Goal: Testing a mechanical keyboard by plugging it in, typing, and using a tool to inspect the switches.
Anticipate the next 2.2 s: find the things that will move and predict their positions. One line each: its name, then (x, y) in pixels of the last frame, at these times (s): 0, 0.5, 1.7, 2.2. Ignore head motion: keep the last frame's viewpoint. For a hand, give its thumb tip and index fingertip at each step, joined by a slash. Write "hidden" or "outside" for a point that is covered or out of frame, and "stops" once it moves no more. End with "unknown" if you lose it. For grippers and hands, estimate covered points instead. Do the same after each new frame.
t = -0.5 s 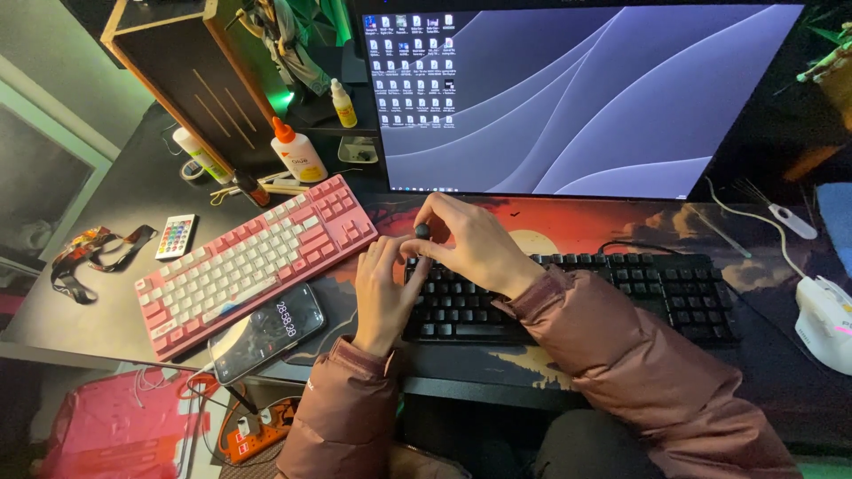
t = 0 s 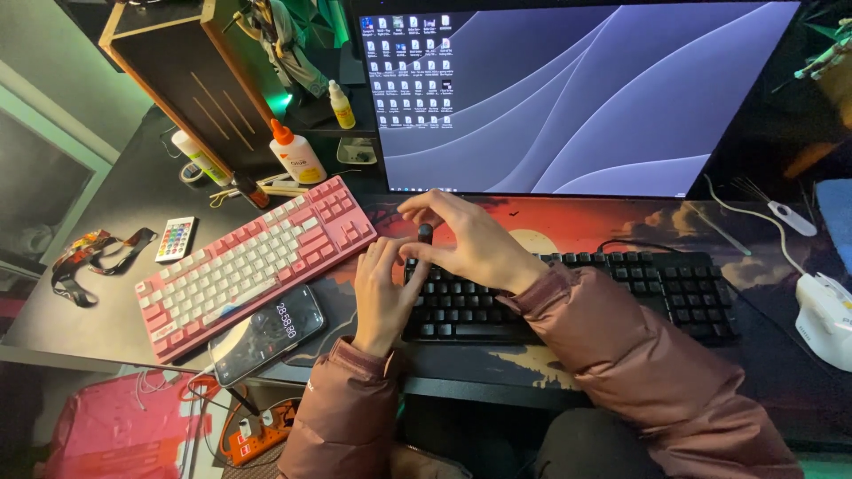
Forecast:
right hand: (403, 251)/(404, 213) (411, 244)/(401, 219) (402, 259)/(394, 230) (408, 245)/(402, 217)

